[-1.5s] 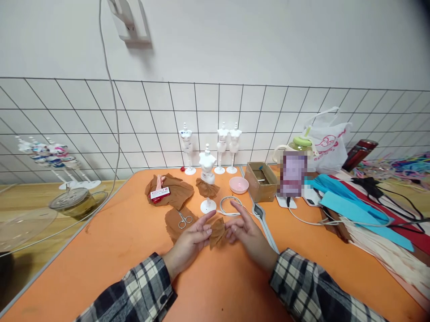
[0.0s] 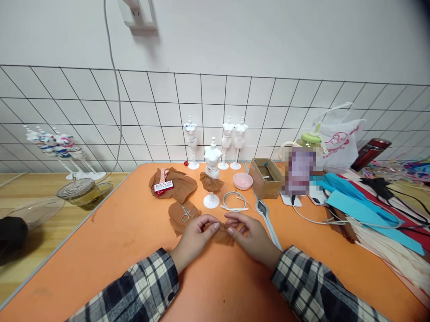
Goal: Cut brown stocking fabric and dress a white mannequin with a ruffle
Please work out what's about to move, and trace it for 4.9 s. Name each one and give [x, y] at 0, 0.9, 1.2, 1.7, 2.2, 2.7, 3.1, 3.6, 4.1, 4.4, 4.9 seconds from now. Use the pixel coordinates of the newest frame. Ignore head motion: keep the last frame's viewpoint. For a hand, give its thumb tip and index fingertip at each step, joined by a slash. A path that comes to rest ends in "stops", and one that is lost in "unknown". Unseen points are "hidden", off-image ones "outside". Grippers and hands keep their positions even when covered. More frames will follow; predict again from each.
left hand: [220, 225]/[220, 227] [213, 235]/[217, 218] [217, 246]/[231, 244] [204, 218]/[210, 221] [223, 223]/[232, 220] [236, 221]/[235, 219] [237, 219]/[235, 220] [234, 212]/[238, 199] [212, 220]/[217, 230] stops
right hand: [229, 229]/[224, 217] [229, 229]/[225, 228] [236, 220]/[232, 216] [247, 201]/[247, 205] [239, 210]/[240, 212] [237, 211]/[239, 213] [239, 210]/[238, 214] [253, 197]/[244, 192] [231, 228]/[215, 220] [230, 231]/[215, 220] [230, 232]/[212, 222]

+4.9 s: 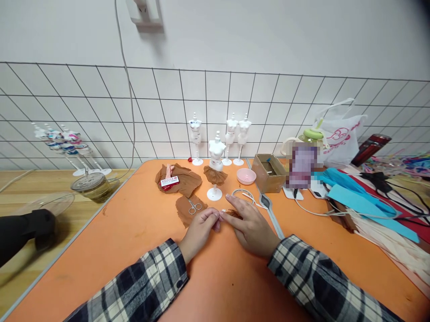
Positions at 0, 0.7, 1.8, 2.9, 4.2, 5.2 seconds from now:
small white tape strip: [220, 212] [218, 212] [219, 211] [220, 208] [221, 209] [230, 219]
left hand: [220, 212]/[222, 223] [216, 213]/[219, 222] [221, 211]/[224, 219] [219, 210]/[223, 215] [218, 213]/[222, 219] [229, 222]/[232, 230]
right hand: [237, 222]/[219, 213] [230, 227]/[217, 213] [230, 224]/[220, 211] [229, 227]/[221, 206] [235, 217]/[224, 204] [233, 215]/[246, 185]

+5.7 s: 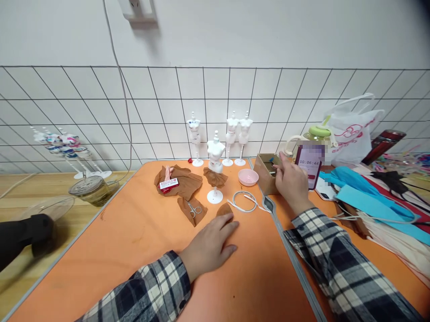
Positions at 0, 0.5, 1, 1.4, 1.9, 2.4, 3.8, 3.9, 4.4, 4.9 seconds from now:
small brown stocking fabric piece: [224, 212] [224, 212] [224, 212] [224, 212] [224, 212] [224, 212] [232, 239] [228, 236] stops
left hand: [234, 250]/[239, 225] [222, 223]/[226, 219] [226, 229]/[225, 233] [220, 221]/[226, 217] [222, 217]/[223, 221] [230, 225]/[229, 233] [234, 232]/[232, 220] [236, 239]/[235, 227] [231, 227]/[230, 231] [229, 222]/[229, 227]
right hand: [279, 169]/[281, 153] [278, 170]/[284, 152] [271, 173]/[270, 161] [252, 221]/[229, 207] [243, 229]/[221, 215] [232, 231]/[227, 225] [236, 230]/[238, 194] [235, 230]/[237, 195] [234, 230]/[236, 196] [235, 229]/[227, 216]

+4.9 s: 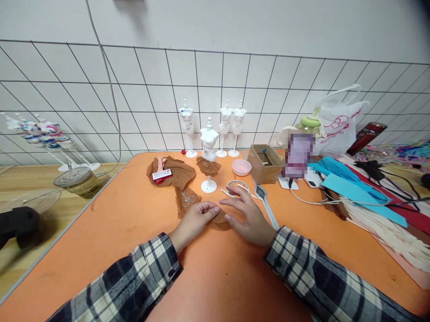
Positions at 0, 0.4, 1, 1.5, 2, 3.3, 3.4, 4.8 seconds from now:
small brown stocking fabric piece: [220, 221] [217, 222] [217, 221] [217, 223] [220, 224] [222, 221] [223, 219] [215, 171]
left hand: [222, 209]/[222, 213] [219, 208]/[222, 202] [219, 208]/[218, 197] [219, 210]/[217, 195] [222, 213]/[218, 193] [221, 213]/[221, 208] [220, 211]/[221, 211] [212, 186]/[214, 188]
right hand: [227, 215]/[220, 203] [226, 217]/[216, 210] [228, 217]/[217, 211] [226, 219]/[215, 213] [224, 211]/[221, 210] [227, 212]/[222, 210] [227, 211]/[223, 200] [222, 172]/[220, 170]

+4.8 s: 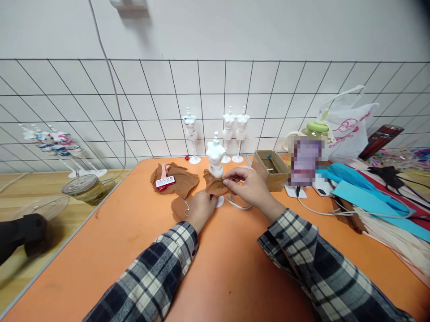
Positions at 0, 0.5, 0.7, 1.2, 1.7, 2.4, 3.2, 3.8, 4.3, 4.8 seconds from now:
small brown stocking fabric piece: [218, 186] [218, 188] [219, 188] [220, 187] [223, 181] [224, 219] [219, 228] [219, 233] [219, 233] [221, 242]
right hand: [226, 181]/[223, 179] [225, 181]/[225, 181] [226, 180]/[225, 182] [227, 179]/[226, 181] [232, 178]/[230, 170] [231, 215]/[235, 205] [226, 238]/[220, 237] [225, 238]/[225, 242] [229, 226]/[229, 229] [223, 233]/[222, 234]

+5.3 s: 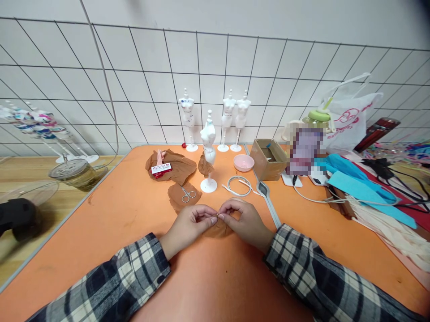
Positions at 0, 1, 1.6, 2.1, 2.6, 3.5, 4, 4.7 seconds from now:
small brown stocking fabric piece: [218, 226] [220, 219] [216, 208] [216, 201] [217, 213] stops
left hand: [219, 219]/[220, 218] [216, 217]/[220, 216] [213, 217]/[206, 211] [222, 215]/[223, 208] [217, 217]/[219, 216] [210, 205]/[213, 210] [221, 215]/[214, 214] [222, 217]/[220, 210]
right hand: [221, 215]/[220, 216] [222, 215]/[218, 212] [227, 211]/[225, 213] [220, 217]/[216, 210] [221, 214]/[220, 214] [225, 204]/[224, 203] [220, 210]/[223, 209] [222, 206]/[222, 205]

